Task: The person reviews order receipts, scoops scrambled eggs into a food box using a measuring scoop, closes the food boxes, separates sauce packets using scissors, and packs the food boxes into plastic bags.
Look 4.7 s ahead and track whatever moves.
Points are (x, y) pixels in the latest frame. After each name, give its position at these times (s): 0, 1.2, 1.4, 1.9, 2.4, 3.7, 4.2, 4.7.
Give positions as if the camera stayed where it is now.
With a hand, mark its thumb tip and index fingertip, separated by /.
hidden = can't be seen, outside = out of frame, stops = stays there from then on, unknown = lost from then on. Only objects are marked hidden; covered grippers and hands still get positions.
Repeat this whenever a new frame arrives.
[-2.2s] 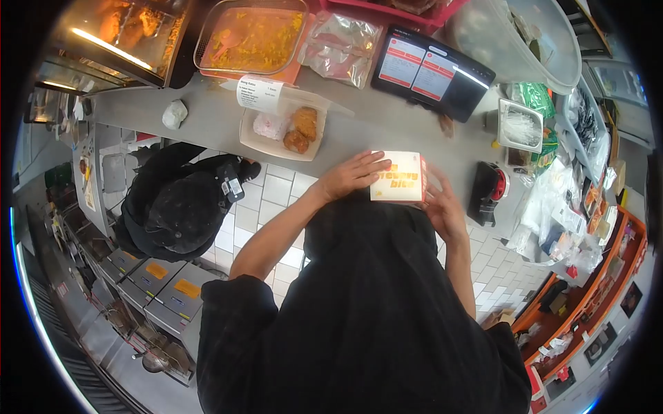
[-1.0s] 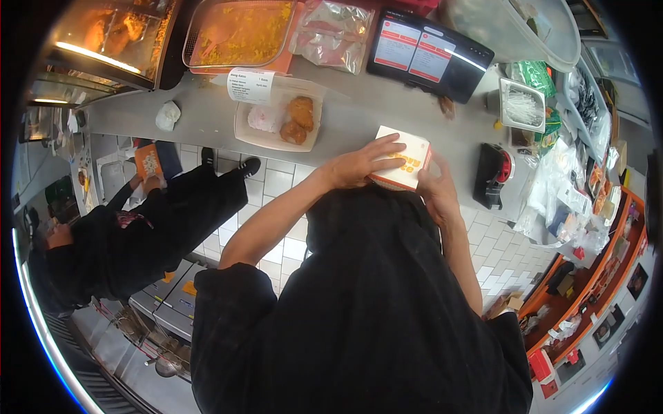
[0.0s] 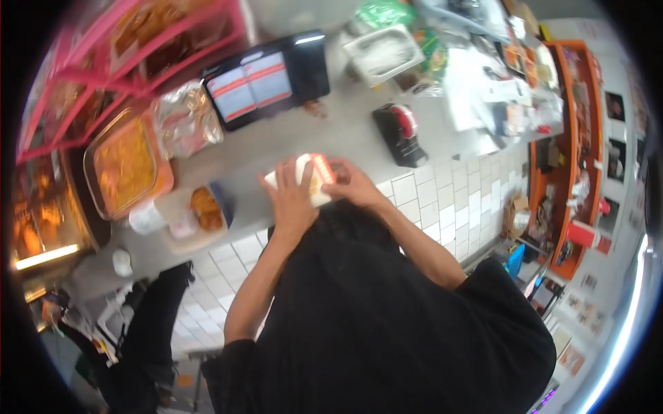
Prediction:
dark brown sauce packet: hidden hidden hidden (435, 115) (466, 146) (451, 123) (444, 124) (453, 109)
metal scissors: hidden (495, 73) (495, 73) (495, 73) (495, 73) (503, 63) (472, 71) (468, 73)
left hand: (314, 201)/(310, 166) (463, 97)/(467, 83) (446, 84)/(451, 65) (460, 117)/(462, 113) (478, 124)/(480, 123) (470, 109)/(466, 111) (465, 115)/(457, 111) (482, 125)/(474, 99)
right hand: (326, 188)/(329, 163) (537, 113)/(535, 112) (559, 132)/(560, 133) (476, 97)/(477, 83) (472, 94)/(472, 79) (507, 69)/(506, 64) (480, 79)/(479, 70) (473, 86)/(471, 74)

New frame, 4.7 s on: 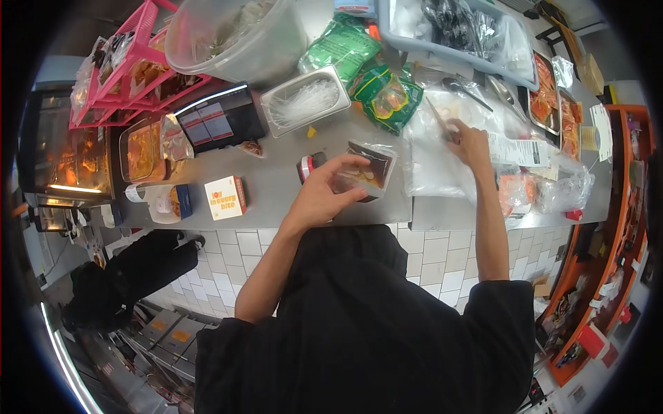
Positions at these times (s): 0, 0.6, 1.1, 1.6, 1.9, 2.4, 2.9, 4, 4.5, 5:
dark brown sauce packet: (368, 169) (379, 156) (383, 163) (387, 174) (391, 177) (377, 132) (364, 145) (191, 198) stops
metal scissors: (443, 124) (418, 217) (400, 204) (398, 207) (394, 208) (465, 138) (443, 139) hidden hidden hidden
long printed order receipt: (135, 193) (135, 193) (135, 193) (135, 193) (135, 193) (135, 193) (135, 193) (135, 193) (135, 193) (132, 212)
left hand: (364, 196)/(364, 162) (365, 192)/(373, 153) (371, 197)/(378, 160) (377, 207)/(383, 166) (374, 217)/(387, 171) (367, 167)/(372, 125) (349, 172)/(336, 149) (143, 211)/(144, 207) (123, 205)/(124, 201) (120, 211)/(119, 202)
right hand: (449, 141)/(450, 126) (427, 253)/(409, 219) (408, 235)/(395, 208) (404, 232)/(398, 212) (397, 237)/(386, 212) (468, 154)/(464, 143) (448, 158)/(446, 155) (178, 219)/(177, 206) (168, 190)/(172, 183) (131, 211)/(131, 202)

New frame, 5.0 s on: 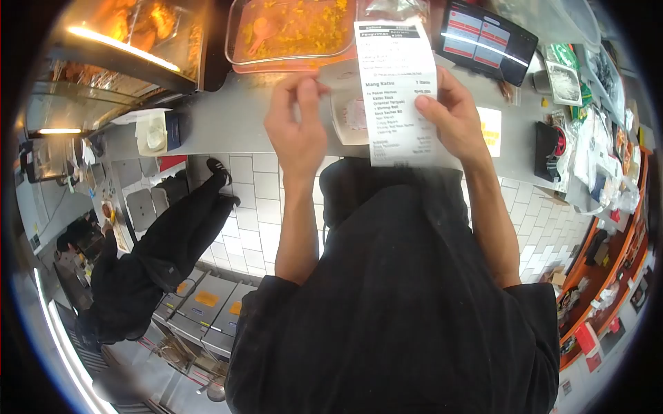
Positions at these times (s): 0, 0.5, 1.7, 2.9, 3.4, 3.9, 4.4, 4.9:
orange Mang Katsu food box: (350, 116) (350, 116) (350, 116) (388, 122) stops
long printed order receipt: (400, 98) (483, 132) (514, 143) stops
left hand: (321, 88)/(316, 68) (484, 172)/(494, 109) (379, 81)/(368, 62) (356, 95)/(352, 109) (311, 90)/(332, 105) (289, 140)/(312, 132) (286, 169)/(306, 161) (298, 155)/(308, 149)
right hand: (416, 97)/(407, 78) (502, 130)/(503, 111) (469, 137)/(470, 122) (440, 111)/(440, 119) (498, 101)/(487, 108) outside outside/(525, 0) outside/(538, 1)

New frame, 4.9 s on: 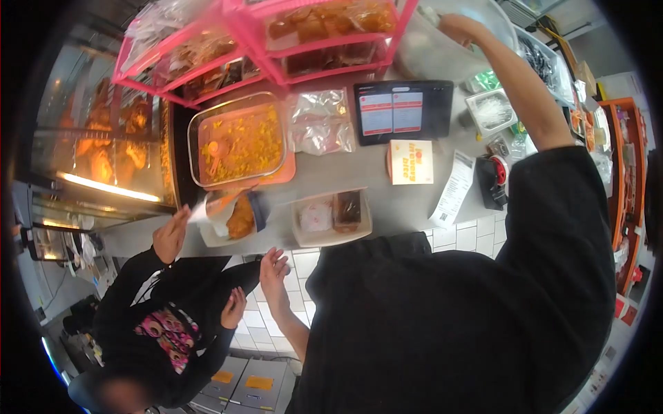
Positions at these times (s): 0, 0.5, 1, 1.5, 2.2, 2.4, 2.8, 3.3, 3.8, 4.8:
orange Mang Katsu food box: (330, 215) (330, 215) (329, 217) (329, 220) (323, 221) (328, 220) (325, 217) (326, 219) (348, 207) (351, 207)
left hand: (264, 258)/(273, 250) (252, 220)/(253, 206) (302, 223)/(295, 214) (292, 220)/(297, 224) (292, 226)/(288, 225) (306, 228)/(300, 208) (319, 245)/(323, 219) (327, 256)/(332, 230) (370, 233)/(372, 206) (362, 236)/(365, 200)
right hand: (439, 37)/(446, 38) (392, 237)/(383, 222) (356, 213)/(363, 198) (365, 208)/(369, 212) (358, 211)/(366, 217) (356, 218)/(360, 209) (358, 235)/(347, 220) (369, 243)/(354, 235) (504, 206)/(509, 203) (483, 221)/(482, 219)

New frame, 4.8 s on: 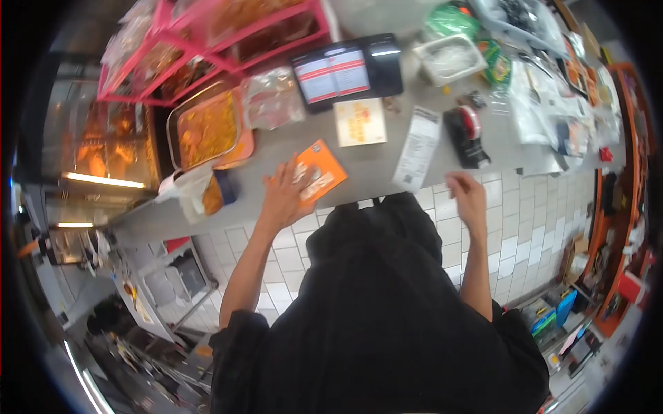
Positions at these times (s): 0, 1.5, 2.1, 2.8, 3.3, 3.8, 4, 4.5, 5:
clear plastic carrier bag: hidden (534, 104) (539, 107) (605, 145) (542, 168) (293, 222) (238, 217) (249, 237) (258, 232)
left hand: (313, 202)/(310, 165) (340, 163)/(338, 150) (416, 165)/(412, 156) (528, 174)/(517, 131) (478, 208)/(489, 182) (237, 244)/(241, 243) (261, 246)/(256, 241) (229, 231)/(225, 250) (253, 227)/(247, 219)
right hand: (449, 180)/(449, 178) (548, 113)/(545, 111) (554, 108)/(552, 106) (619, 135)/(616, 133) (589, 142)/(580, 128) (346, 166)/(349, 143) (263, 236)/(259, 213) (275, 237)/(274, 223) (286, 256)/(288, 250)

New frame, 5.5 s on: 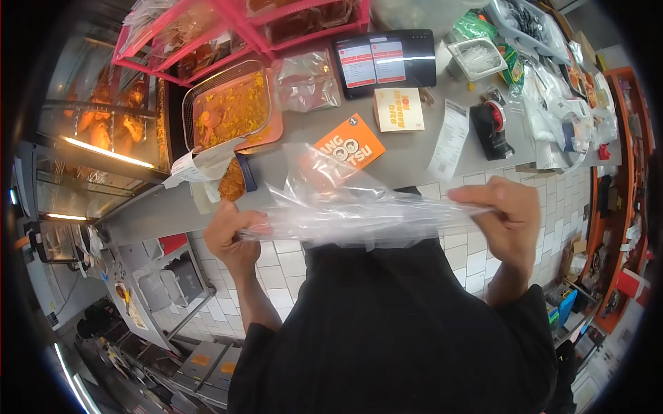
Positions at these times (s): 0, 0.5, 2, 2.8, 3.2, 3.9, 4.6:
small white printed food box: (399, 110) (399, 110) (399, 110) (399, 110) (399, 110) (399, 110) (321, 186)
orange Mang Katsu food box: (343, 151) (343, 151) (340, 152) (311, 213) (353, 177) (363, 176) (363, 176)
clear plastic carrier bag: (347, 212) (380, 189) (280, 219) (355, 163) (340, 185) (347, 185) (371, 153)
left hand: (267, 217)/(259, 210) (320, 220)/(289, 182) (258, 254)/(237, 232) (309, 225)/(301, 183) (313, 210)/(298, 169) (299, 193)/(290, 162) (310, 210)/(284, 152)
right hand: (478, 198)/(459, 186) (454, 131)/(462, 115) (354, 170)/(315, 156) (335, 226)/(298, 190) (384, 167)/(359, 143) (423, 119)/(436, 94) (342, 227)/(317, 156)

